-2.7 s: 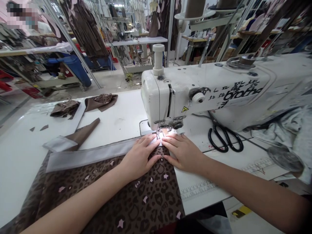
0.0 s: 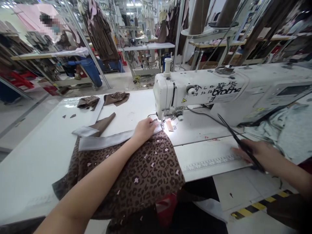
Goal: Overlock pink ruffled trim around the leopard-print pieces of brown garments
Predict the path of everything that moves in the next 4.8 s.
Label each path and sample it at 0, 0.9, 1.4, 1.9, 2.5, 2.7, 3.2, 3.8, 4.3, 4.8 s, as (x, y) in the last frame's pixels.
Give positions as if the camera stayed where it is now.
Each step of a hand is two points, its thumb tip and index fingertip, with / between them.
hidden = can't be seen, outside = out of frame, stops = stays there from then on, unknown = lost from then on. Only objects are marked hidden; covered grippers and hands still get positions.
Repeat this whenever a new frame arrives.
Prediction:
leopard-print panel with sewn-on white facing: (124, 168) (98, 198) (98, 199) (100, 196) (103, 193) (107, 189) (107, 189) (109, 206) (111, 217) (107, 217)
black scissors: hidden (197, 223) (196, 222) (189, 217) (201, 187) (203, 146) (218, 131) stops
left hand: (158, 124)/(155, 126) (183, 213)/(178, 214) (164, 188)/(160, 188) (172, 199)/(167, 198) (159, 175)/(159, 174) (159, 156)/(157, 151) (153, 160)/(156, 155) (181, 202)/(180, 195) outside/(190, 230) (168, 195)/(171, 186)

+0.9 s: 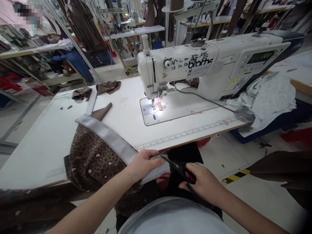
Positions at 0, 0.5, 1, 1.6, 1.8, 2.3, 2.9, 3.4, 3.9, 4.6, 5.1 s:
leopard-print panel with sewn-on white facing: (100, 155) (100, 154) (100, 153) (103, 152) (107, 154) (107, 152) (106, 151) (109, 157) (108, 163) (135, 177) hidden
leopard-print fabric panel: (136, 200) (136, 200) (136, 200) (136, 200) (136, 200) (136, 200) hidden hidden hidden hidden (142, 195)
black scissors: (181, 172) (181, 172) (176, 170) (186, 149) (189, 120) (201, 105) stops
left hand: (167, 161)/(164, 164) (152, 147)/(149, 149) (158, 153)/(155, 155) (148, 139)/(149, 141) (149, 129)/(148, 126) (144, 132)/(147, 129) (162, 150)/(162, 146) (170, 166)/(168, 164) (155, 151)/(157, 145) (165, 196)/(166, 188) (111, 205)/(113, 198)
right hand: (180, 182)/(190, 179) (180, 181)/(189, 177) (175, 180)/(185, 179) (183, 159)/(194, 156) (192, 127)/(198, 122) (162, 161)/(151, 154) (166, 144)/(167, 146) (171, 166)/(173, 162) (166, 150)/(167, 159) (177, 160)/(170, 161) (162, 168)/(160, 170)

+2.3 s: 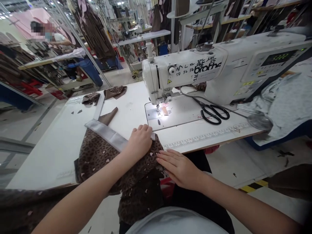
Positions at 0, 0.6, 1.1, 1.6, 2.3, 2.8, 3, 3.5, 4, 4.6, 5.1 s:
leopard-print panel with sewn-on white facing: (111, 159) (110, 161) (112, 168) (111, 172) (138, 189) hidden hidden hidden hidden hidden hidden
leopard-print fabric panel: (141, 201) hidden hidden hidden hidden (148, 202) (148, 201) (109, 191) (128, 158) (135, 147) (133, 151)
white-backed leopard facing strip: (203, 179) (203, 179) (203, 179) (203, 179) (203, 179) (203, 179) (203, 179) (203, 179) (203, 179) (195, 183) (187, 188)
left hand: (148, 139)/(152, 135) (167, 161)/(166, 157) (174, 180)/(172, 177) (159, 160)/(161, 154) (170, 211)/(171, 202) (114, 213)/(117, 205) (130, 171)/(127, 165) (68, 167)/(71, 162) (139, 139)/(141, 130) (151, 138)/(154, 126) (189, 190)/(192, 174)
right hand: (167, 171)/(155, 162) (171, 155)/(171, 157) (175, 181)/(178, 175) (171, 161)/(172, 170) (183, 175)/(174, 176) (167, 176)/(165, 178) (142, 170)/(142, 166) (142, 183)/(148, 189) (167, 206)/(178, 206) (185, 174)/(183, 171) (184, 181)/(198, 194)

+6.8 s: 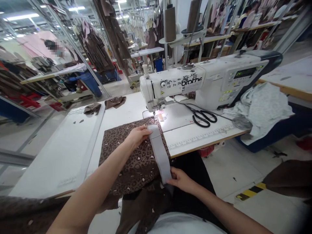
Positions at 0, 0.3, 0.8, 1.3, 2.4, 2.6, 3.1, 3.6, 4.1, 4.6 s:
leopard-print fabric panel: (132, 159) (132, 159) (132, 159) (132, 159) (131, 146) (131, 148) (130, 144) (131, 140) (131, 142) (127, 143)
white-backed leopard facing strip: (161, 156) (159, 149) (160, 153) (159, 151) (160, 145) (160, 148) (159, 146) (158, 142) (158, 143) (159, 146)
left hand: (154, 130)/(152, 128) (153, 121)/(150, 122) (152, 124)/(151, 126) (152, 122)/(151, 124) (156, 127)/(157, 119) (156, 128)/(157, 121) (155, 124)/(155, 118) (153, 141)/(154, 131) (152, 140)/(152, 130) (158, 152)/(160, 142)
right hand: (166, 181)/(163, 175) (168, 170)/(169, 174) (168, 184)/(170, 188) (167, 178)/(166, 181) unknown

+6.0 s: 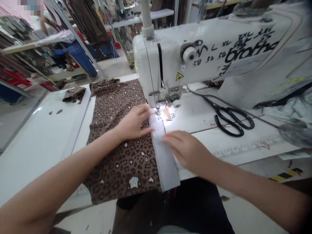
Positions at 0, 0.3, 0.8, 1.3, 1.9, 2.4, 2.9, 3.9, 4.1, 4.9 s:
leopard-print fabric panel: (119, 140) (120, 140) (128, 147) (127, 146) (121, 152) (120, 136) (122, 129) (122, 113) (122, 110) (122, 113)
white-backed leopard facing strip: (163, 153) (162, 145) (168, 153) (168, 153) (168, 161) (159, 136) (153, 121) (148, 106) (147, 104) (145, 99)
left hand: (155, 136)/(156, 118) (161, 196)/(177, 187) (179, 219)/(186, 217) (182, 220)/(188, 215) (166, 177)/(170, 165) (159, 155)/(163, 143) (157, 146)/(163, 137) (151, 126)/(160, 122) (151, 122)/(159, 118) (152, 122)/(156, 117)
right hand: (174, 150)/(165, 152) (187, 193)/(181, 185) (186, 220)/(187, 223) (193, 221)/(190, 229) (193, 223)/(188, 225) (176, 185)/(176, 188) (168, 143)/(166, 148) (164, 127)/(161, 125) (164, 127)/(161, 122) (168, 121)/(166, 118)

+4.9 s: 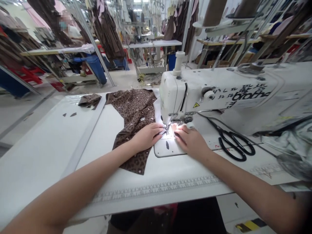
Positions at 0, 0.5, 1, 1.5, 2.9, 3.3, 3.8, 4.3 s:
leopard-print fabric panel: (136, 124) (98, 136) (69, 156) (101, 125) (105, 124) (104, 124) (88, 127) (82, 132)
white-backed leopard facing strip: (158, 114) (113, 153) (55, 200) (98, 144) (105, 142) (101, 144) (57, 161) (56, 164)
black scissors: (230, 138) (230, 138) (230, 138) (230, 138) (230, 138) (230, 138) (230, 136) (229, 153)
left hand: (163, 135)/(166, 131) (72, 162)/(62, 168) (151, 143)/(149, 130) (160, 124)/(158, 118) (162, 142)/(169, 138) (161, 132)/(166, 129) (164, 122)/(169, 120) (164, 127)/(162, 123)
right hand: (177, 137)/(175, 133) (147, 157)/(140, 143) (158, 195)/(152, 166) (173, 153)/(169, 138) (175, 157)/(171, 141) (194, 144)/(189, 138) (233, 144)/(235, 142) (222, 162)/(230, 158)

